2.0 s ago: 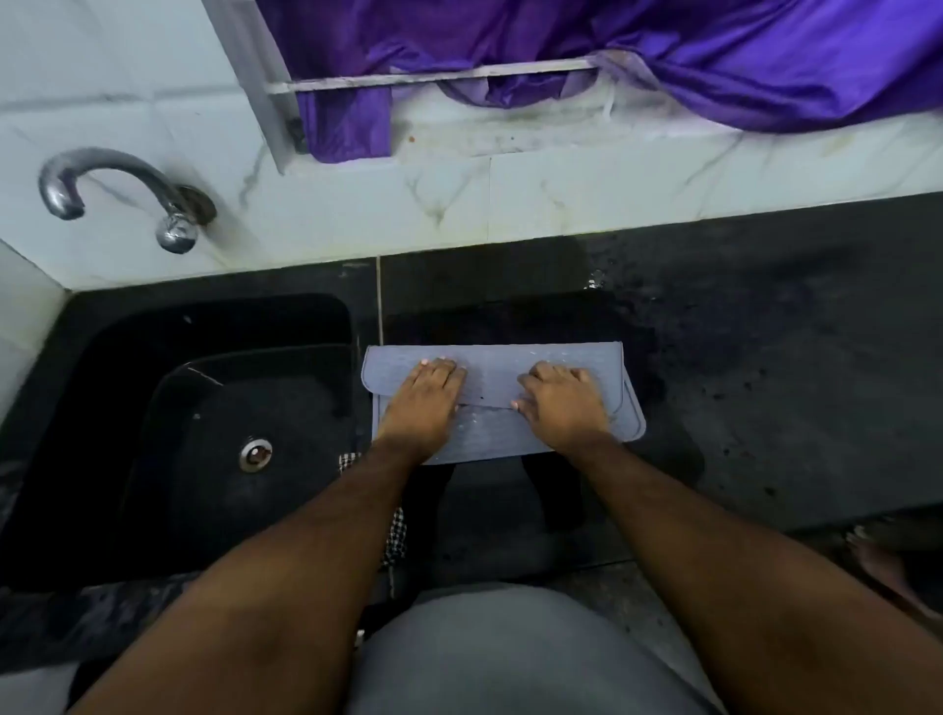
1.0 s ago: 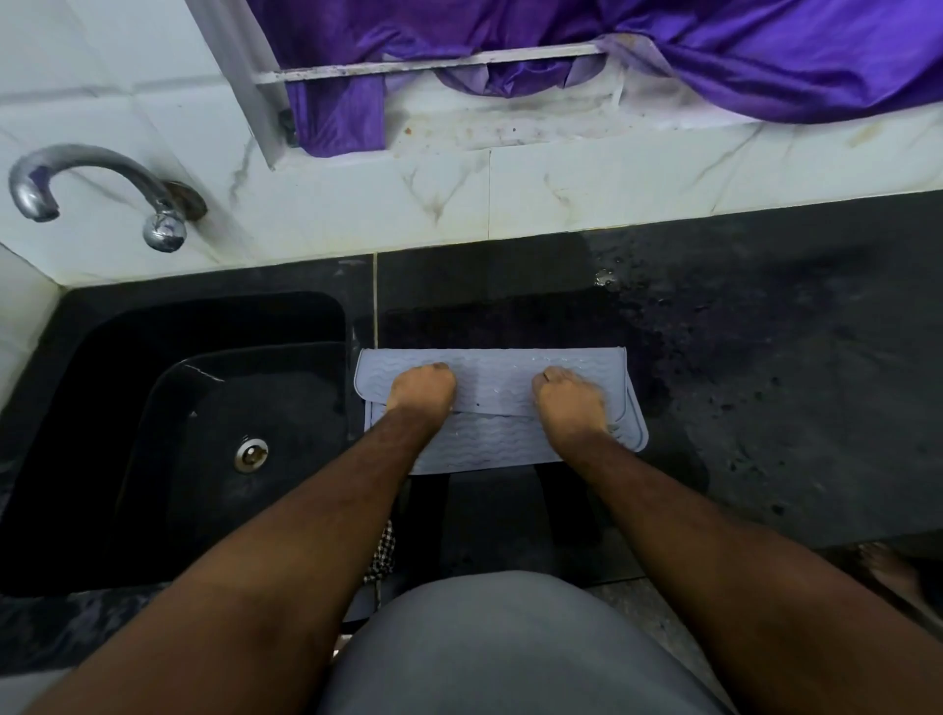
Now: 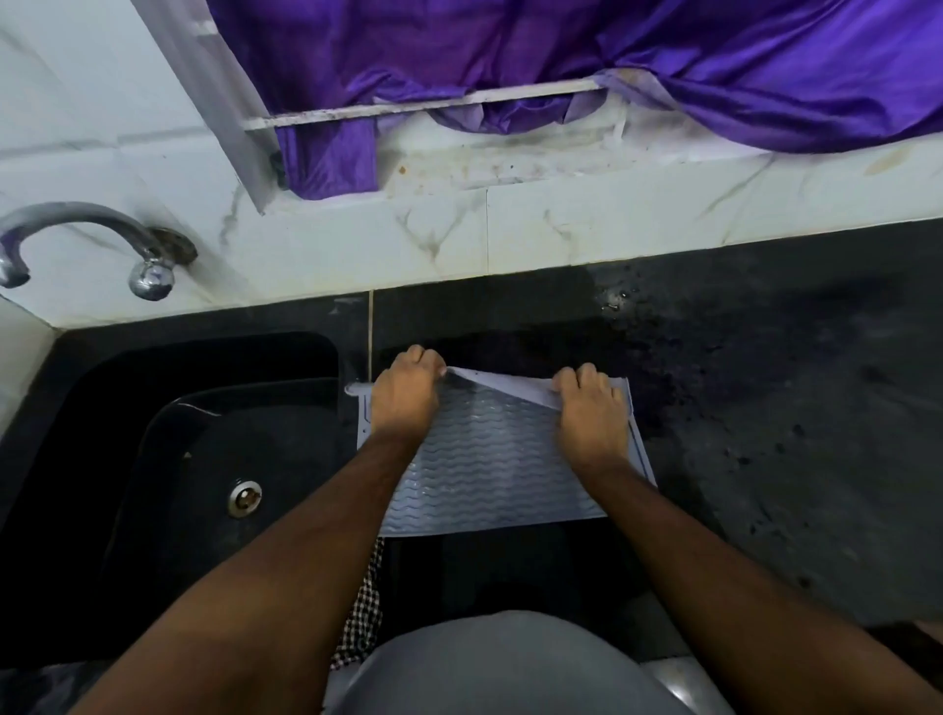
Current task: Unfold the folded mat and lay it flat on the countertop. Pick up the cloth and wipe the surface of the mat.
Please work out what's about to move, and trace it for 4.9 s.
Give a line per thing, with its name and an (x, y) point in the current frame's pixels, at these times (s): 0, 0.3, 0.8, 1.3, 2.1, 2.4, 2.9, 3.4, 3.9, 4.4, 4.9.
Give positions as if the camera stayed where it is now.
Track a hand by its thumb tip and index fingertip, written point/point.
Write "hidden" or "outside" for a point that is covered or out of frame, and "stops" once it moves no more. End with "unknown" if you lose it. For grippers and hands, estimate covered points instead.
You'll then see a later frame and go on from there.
grey ribbed silicone mat: (498, 453) (499, 442) (499, 427) stops
black-and-white checkered cloth: (364, 609) (364, 609) (364, 609) (364, 609) (338, 611) (307, 583) (319, 484) (435, 459) (503, 353) (484, 371) (369, 357)
left hand: (431, 371)/(437, 369) (442, 360)/(441, 347) (420, 386)/(410, 370) (329, 477)/(322, 462) (307, 536)/(314, 529) (321, 549)/(318, 546) (310, 450)/(333, 459) (381, 434)/(389, 452) (430, 419)/(410, 392) (431, 427)/(412, 399) (426, 439)/(397, 408)
right hand: (570, 405)/(561, 387) (559, 374)/(555, 354) (511, 393)/(497, 369) (385, 485)/(376, 461) (318, 548)/(319, 537) (312, 525)/(303, 524) (323, 452)/(312, 471) (439, 433)/(432, 437) (500, 367)/(509, 355) (495, 400)/(483, 370) (386, 382)/(360, 352)

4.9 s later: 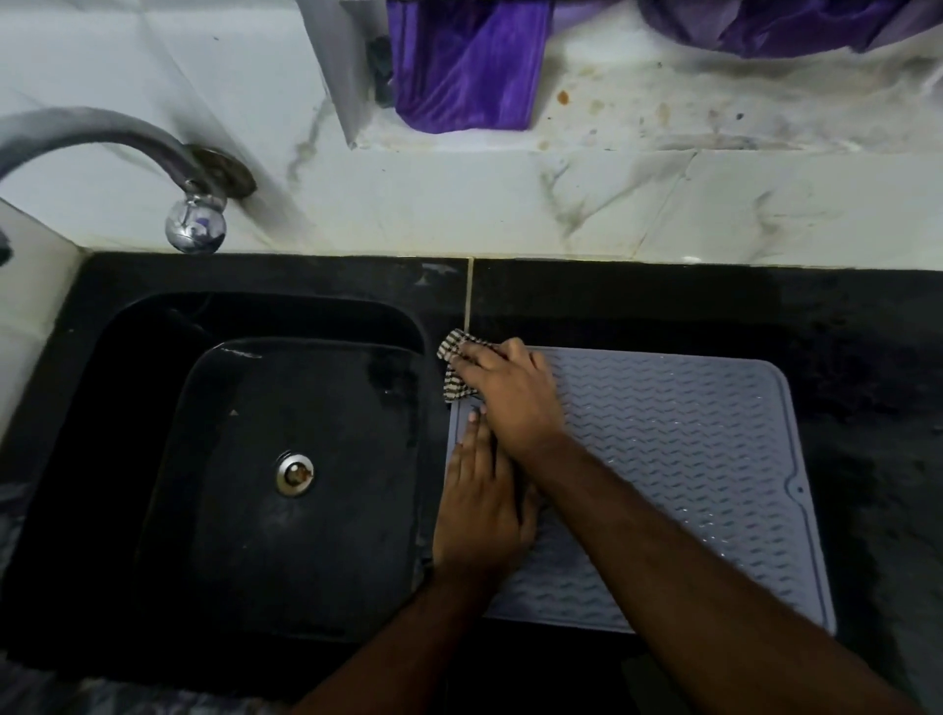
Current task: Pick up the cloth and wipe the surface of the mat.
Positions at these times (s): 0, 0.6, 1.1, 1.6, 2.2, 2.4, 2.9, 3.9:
grey ribbed silicone mat: (631, 482) (631, 482) (631, 482) (621, 493) (635, 523) (642, 531) (628, 527) (617, 524)
black-and-white checkered cloth: (467, 364) (515, 359) (530, 366) (696, 388) (726, 388) (674, 471) (773, 387) (788, 370)
left hand: (528, 483)/(493, 433) (542, 477)/(495, 422) (547, 481)/(498, 418) (562, 482)/(498, 421) (593, 535)/(512, 468) (589, 523)/(511, 470) (611, 525)/(585, 420) (609, 531)/(582, 421)
right hand: (483, 398)/(455, 352) (524, 371)/(504, 344) (539, 377)/(517, 340) (716, 400)/(688, 367) (743, 426)/(740, 372) (693, 464)/(686, 420) (788, 428)/(785, 402) (797, 410)/(802, 385)

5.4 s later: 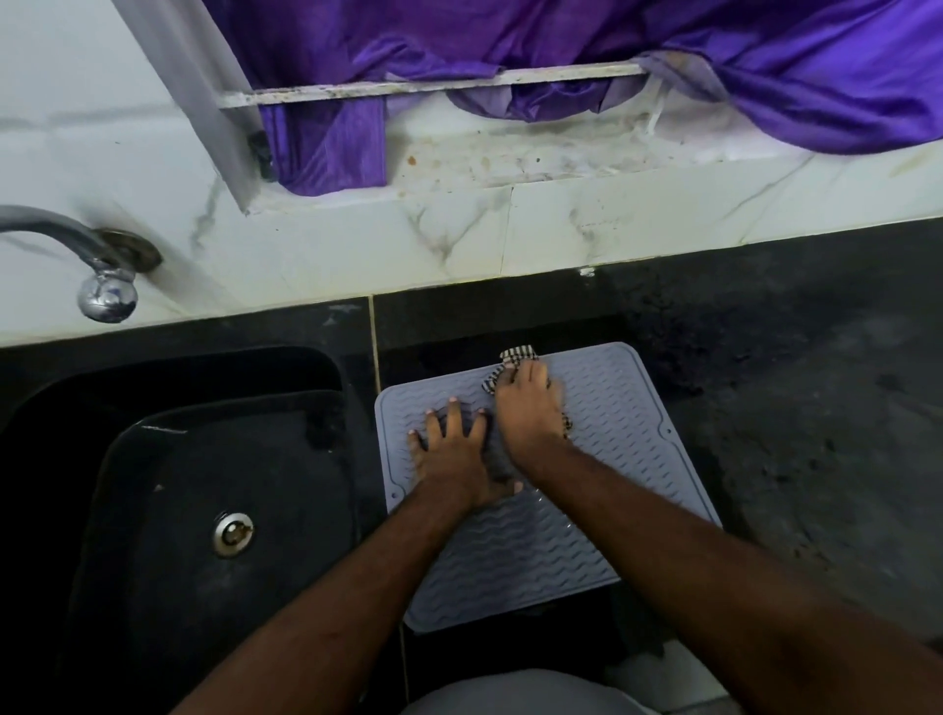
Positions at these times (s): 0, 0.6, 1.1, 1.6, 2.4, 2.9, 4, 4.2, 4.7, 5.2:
black-and-white checkered cloth: (514, 370) (504, 361) (484, 365) (436, 376) (584, 358) (480, 380) (468, 398) (510, 381) (626, 360) (641, 360)
left hand: (520, 486)/(482, 405) (447, 469)/(392, 405) (448, 469)/(395, 405) (450, 475)/(391, 407) (452, 475)/(393, 408) (449, 477)/(397, 415) (449, 479)/(396, 408) (453, 482)/(400, 421) (456, 487)/(405, 446) (456, 483)/(407, 442)
right hand: (513, 406)/(520, 369) (499, 379)/(512, 367) (488, 381)/(486, 366) (432, 404)/(412, 390) (590, 376)/(604, 337) (478, 395)/(480, 382) (468, 412)/(466, 400) (516, 391)/(511, 353) (641, 373)/(622, 354) (639, 378)/(634, 372)

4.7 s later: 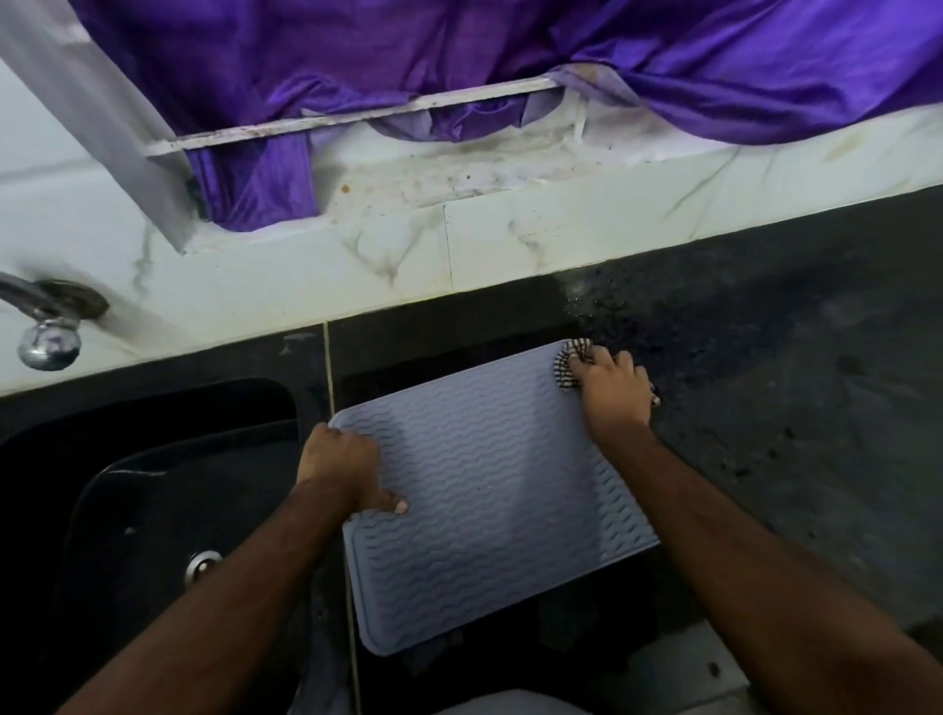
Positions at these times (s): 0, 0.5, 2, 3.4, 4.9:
black-and-white checkered cloth: (578, 364) (591, 363) (541, 381) (485, 410) (500, 413)
left hand: (409, 507)/(359, 469) (409, 503)/(361, 465) (409, 506)/(367, 455) (411, 503)/(367, 455) (403, 493)/(349, 436)
right hand: (592, 376)/(574, 359) (590, 382)/(586, 376) (563, 372)/(531, 362) (484, 434)/(478, 399) (472, 423)/(470, 419)

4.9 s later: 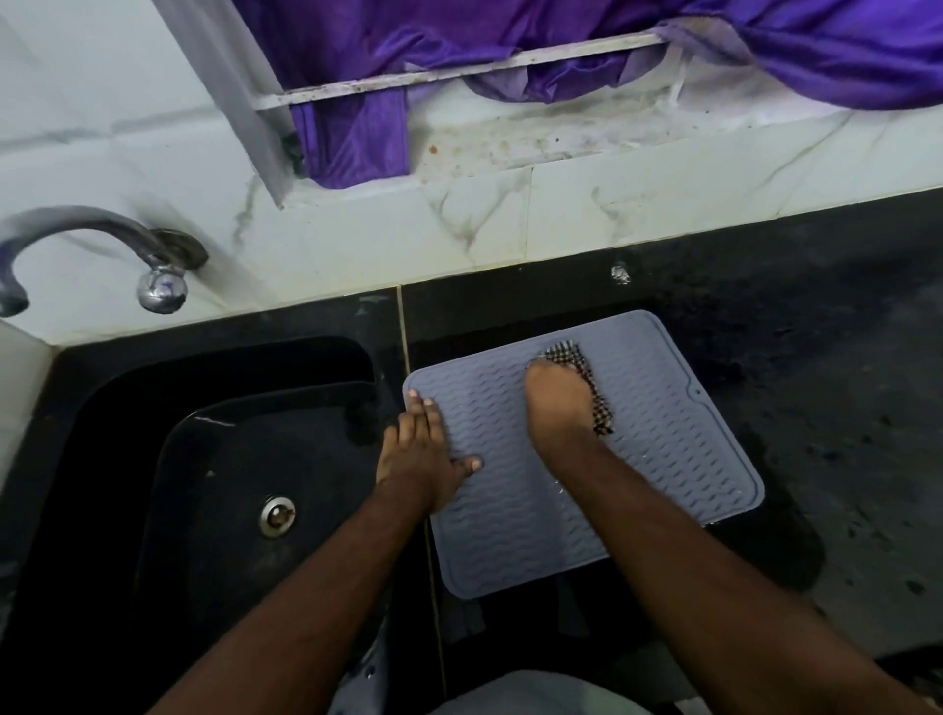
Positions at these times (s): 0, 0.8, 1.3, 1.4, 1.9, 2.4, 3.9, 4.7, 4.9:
black-and-white checkered cloth: (578, 380) (463, 371) (506, 391) (517, 391) (441, 392) (459, 368) (571, 350) (594, 363) (658, 344)
left hand: (478, 452)/(426, 395) (443, 456)/(412, 373) (446, 454)/(414, 369) (446, 454)/(413, 369) (445, 454)/(408, 370) (445, 454)/(408, 368) (460, 436)/(496, 362) (473, 423)/(497, 365) (481, 419)/(498, 364)
right hand: (548, 389)/(545, 385) (453, 404)/(456, 364) (511, 422)/(499, 394) (523, 414)/(514, 390) (455, 419)/(431, 386) (476, 389)/(455, 348) (584, 367)/(563, 340) (611, 383)/(588, 353) (653, 360)/(658, 335)

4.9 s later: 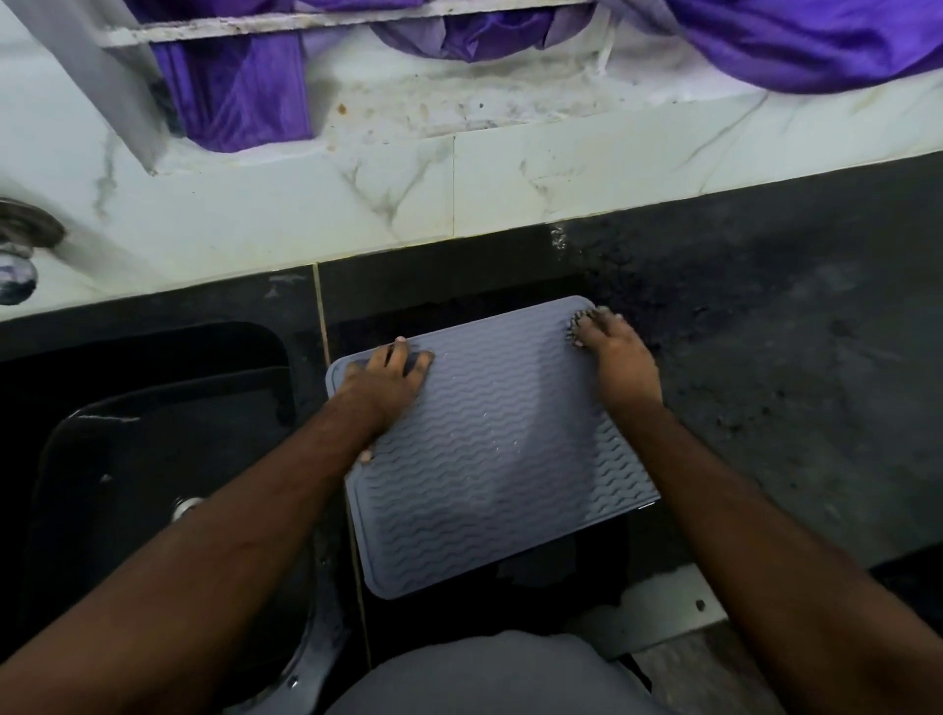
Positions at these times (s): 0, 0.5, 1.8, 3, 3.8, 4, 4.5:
black-and-white checkered cloth: (585, 327) (461, 396) (465, 427) (389, 478) (402, 461) (391, 475) (426, 466)
left hand: (409, 409)/(426, 350) (375, 435)/(426, 350) (381, 507)/(349, 401) (378, 539)/(339, 404) (377, 537)/(340, 403) (377, 537)/(343, 403) (372, 534)/(397, 405)
right hand: (580, 343)/(585, 317) (457, 423)/(454, 372) (483, 446)/(460, 434) (413, 503)/(390, 507) (378, 511)/(359, 498) (419, 504)/(389, 508) (447, 504)/(423, 503)

